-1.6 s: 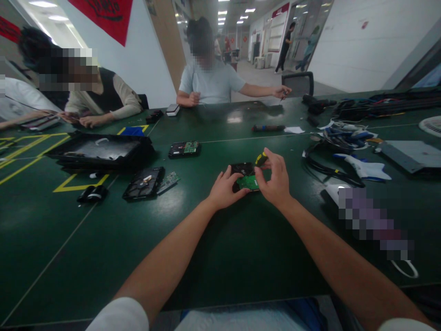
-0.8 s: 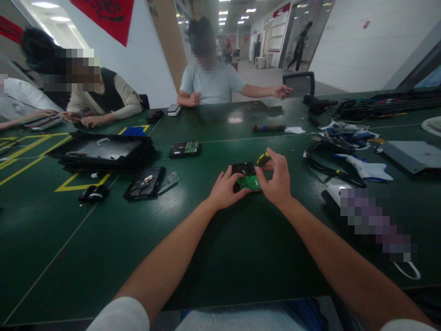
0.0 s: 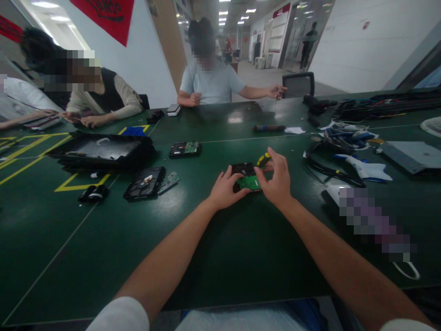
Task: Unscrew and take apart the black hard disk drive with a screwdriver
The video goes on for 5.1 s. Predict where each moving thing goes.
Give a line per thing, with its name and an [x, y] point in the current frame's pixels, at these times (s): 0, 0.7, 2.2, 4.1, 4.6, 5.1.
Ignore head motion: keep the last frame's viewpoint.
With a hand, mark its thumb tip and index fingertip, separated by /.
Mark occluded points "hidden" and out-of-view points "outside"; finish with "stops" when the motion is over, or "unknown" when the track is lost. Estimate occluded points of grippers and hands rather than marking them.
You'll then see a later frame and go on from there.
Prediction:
yellow and black screwdriver: [263, 161] [263, 160] [262, 161] hidden [268, 180] [267, 181]

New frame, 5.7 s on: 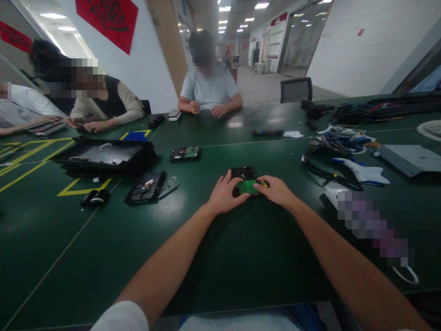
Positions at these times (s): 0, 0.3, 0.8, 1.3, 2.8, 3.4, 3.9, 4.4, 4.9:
yellow and black screwdriver: [265, 185] [265, 181] hidden hidden hidden hidden [275, 165] [270, 163] [270, 165]
right hand: [255, 184]/[256, 182] [255, 180]/[256, 178] [267, 174]/[262, 170] [263, 174]/[261, 173] [258, 177]/[257, 179] [262, 176]/[260, 173] [267, 165]/[269, 153] [267, 168]/[272, 147] [266, 170]/[271, 150]

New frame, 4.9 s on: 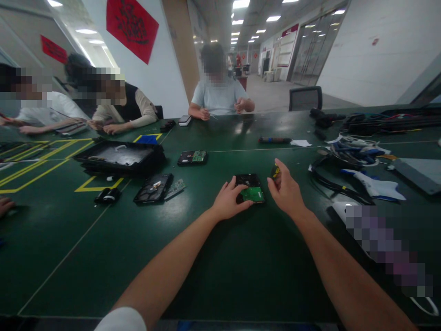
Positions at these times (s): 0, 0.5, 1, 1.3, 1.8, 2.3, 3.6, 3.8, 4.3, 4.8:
right hand: [271, 179]/[276, 159] [273, 174]/[286, 155] [269, 177]/[280, 157] [268, 178]/[278, 158] [269, 177]/[281, 157] [269, 177]/[281, 157] [268, 178]/[278, 158] [268, 178]/[278, 158] [265, 179]/[274, 158] [266, 178]/[274, 159]

